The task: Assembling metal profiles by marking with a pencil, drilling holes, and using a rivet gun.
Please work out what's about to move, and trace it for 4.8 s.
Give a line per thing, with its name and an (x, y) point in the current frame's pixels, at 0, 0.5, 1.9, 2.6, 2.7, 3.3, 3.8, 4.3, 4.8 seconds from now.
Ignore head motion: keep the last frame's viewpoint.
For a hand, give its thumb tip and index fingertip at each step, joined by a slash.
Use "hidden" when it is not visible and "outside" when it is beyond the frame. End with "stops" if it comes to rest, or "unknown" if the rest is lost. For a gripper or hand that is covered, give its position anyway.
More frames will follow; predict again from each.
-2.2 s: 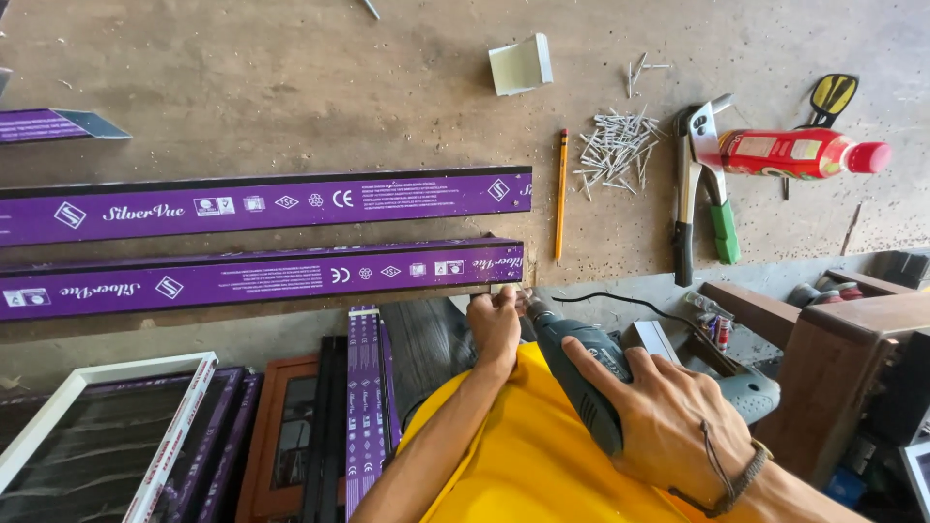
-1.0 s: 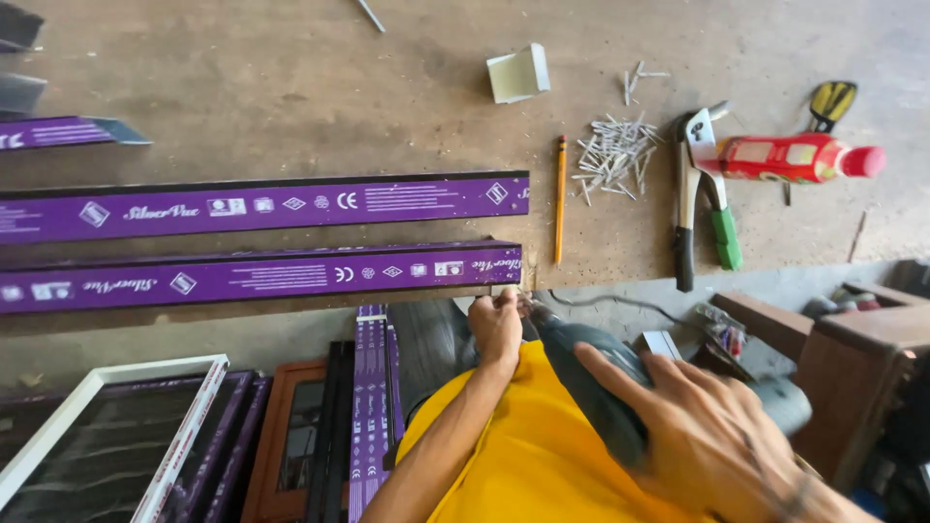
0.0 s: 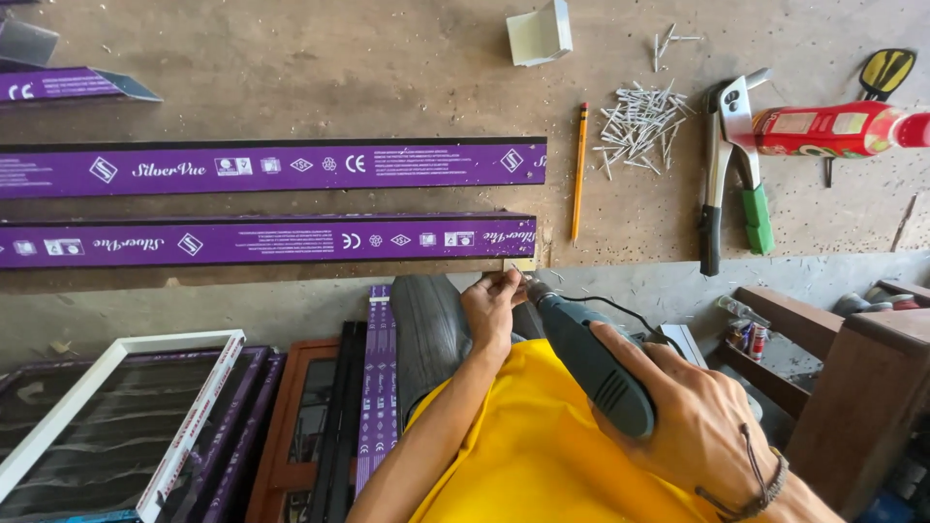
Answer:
dark teal electric drill: (603, 363) (594, 360) (581, 352) (575, 358) (573, 359) (574, 356) (579, 352) (583, 341) (685, 395)
right hand: (600, 408)/(594, 321) (592, 404)/(585, 319) (577, 397)/(565, 306) (571, 410)/(557, 312) (576, 413)/(554, 313) (572, 414)/(545, 313) (581, 414)/(545, 312) (577, 391)/(542, 305) (672, 446)/(668, 338)

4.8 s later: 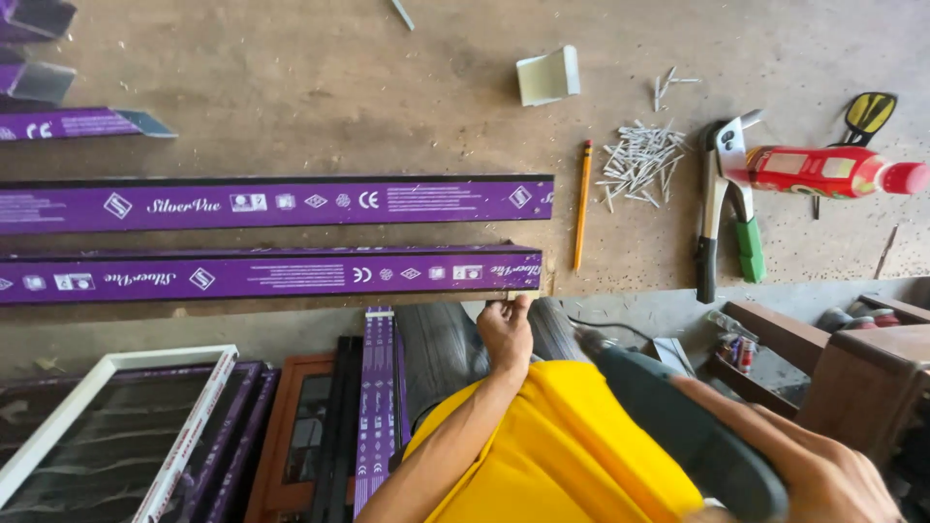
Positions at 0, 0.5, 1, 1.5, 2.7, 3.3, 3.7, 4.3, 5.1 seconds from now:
dark teal electric drill: (690, 429) (870, 279) (906, 203) (890, 213) stops
long purple metal profile: (276, 202) (276, 202) (276, 202) (250, 212) (224, 177) (226, 169) (238, 167) (246, 160) (259, 161)
small metal angle bracket: (520, 296) (515, 294) (385, 355) (610, 186) (556, 186) (556, 181) hidden hidden hidden
left hand: (525, 286)/(524, 304) (508, 296)/(515, 293) (398, 357)/(387, 358) (581, 203)/(593, 182) (542, 202)/(587, 161) (544, 199)/(572, 177) (542, 197)/(568, 180) (563, 200)/(587, 183) (567, 200)/(589, 184)
right hand: (681, 481)/(674, 373) (850, 310)/(914, 268) (858, 218)/outside (787, 255)/(832, 240) (554, 206)/(539, 194) (557, 191)/(546, 173) (546, 194)/(534, 179) (571, 195)/(556, 179) (568, 195)/(552, 179)

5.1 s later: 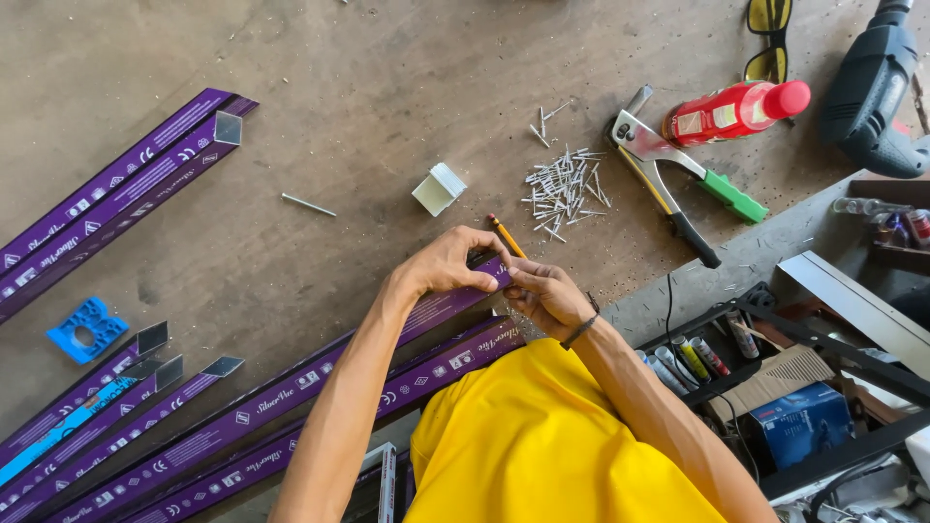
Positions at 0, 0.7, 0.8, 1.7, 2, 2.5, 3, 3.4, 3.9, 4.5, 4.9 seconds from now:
hand rivet gun with green and black grips: (661, 171) (661, 171) (661, 171) (661, 171) (661, 171) (697, 240) (588, 304) (583, 298) (570, 311) (558, 310) (567, 313)
silver blind rivet: hidden hidden (521, 255) (511, 265) (508, 269) (506, 268) hidden hidden hidden hidden hidden
left hand: (497, 289)/(512, 263) (494, 290)/(509, 263) (496, 290)/(511, 262) (495, 290)/(496, 274) stops
right hand: (510, 272)/(497, 261) (560, 243)/(558, 239) (538, 264)/(533, 258) (486, 270)/(483, 265) (603, 218)/(614, 189) (674, 288)/(685, 266) (628, 346)/(607, 330) (622, 342)/(613, 321) (606, 350)/(600, 320) (616, 359)/(572, 290) (623, 366)/(585, 330)

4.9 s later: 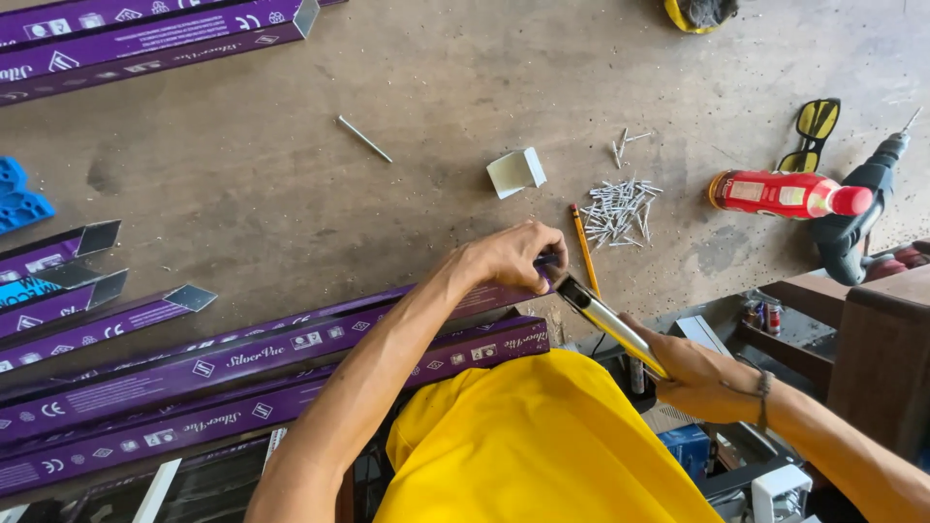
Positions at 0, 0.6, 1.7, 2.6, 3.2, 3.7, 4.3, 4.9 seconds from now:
hand rivet gun with green and black grips: (618, 328) (603, 316) (613, 315) (598, 312) (601, 317) (593, 314) (604, 317) (630, 329)
long purple metal profile: (276, 350) (285, 336) (273, 336) (289, 330) (283, 339) (289, 338) (282, 341) (305, 333)
right hand: (656, 388)/(621, 347) (587, 345)/(607, 332) (646, 377)/(623, 351) (581, 337)/(597, 325) (601, 352)/(606, 314) (579, 333)/(593, 321) (621, 358)/(604, 314) (607, 361)/(617, 334)

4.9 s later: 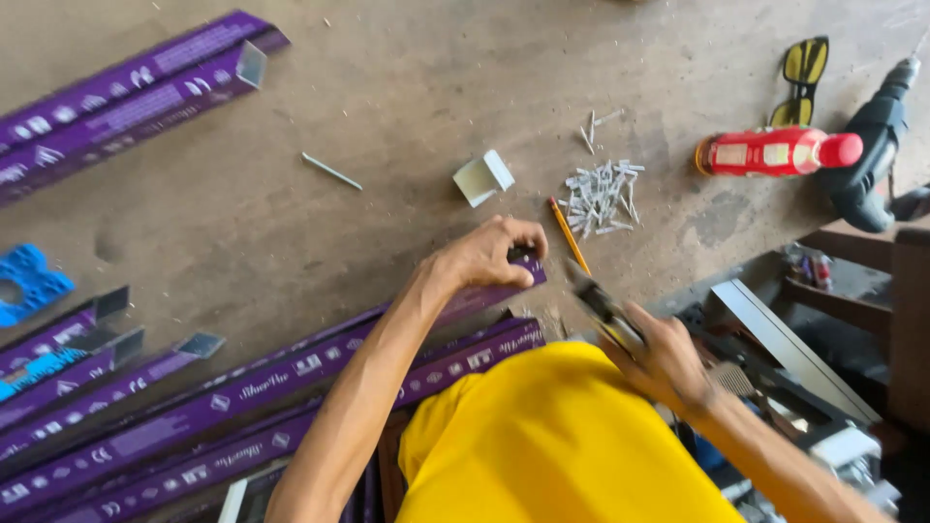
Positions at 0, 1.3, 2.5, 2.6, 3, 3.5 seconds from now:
hand rivet gun with green and black grips: (613, 320) (712, 289) (705, 269) (712, 279) (738, 280) (660, 319)
long purple metal profile: (270, 378) (301, 430) (301, 430) (301, 430) (301, 430) (293, 391)
silver blind rivet: hidden (751, 265) (678, 178) (684, 183) (673, 184) (608, 265)
left hand: (527, 283)/(540, 263) (745, 269)/(737, 282) (753, 244)/(646, 160) (747, 243)/(673, 162) (658, 260)/(646, 171) (535, 274)/(535, 234)
right hand: (603, 353)/(609, 324) (726, 305)/(662, 321) (641, 312)/(648, 326) (657, 317)/(652, 326) (696, 315)/(686, 325) (648, 341)/(660, 342)

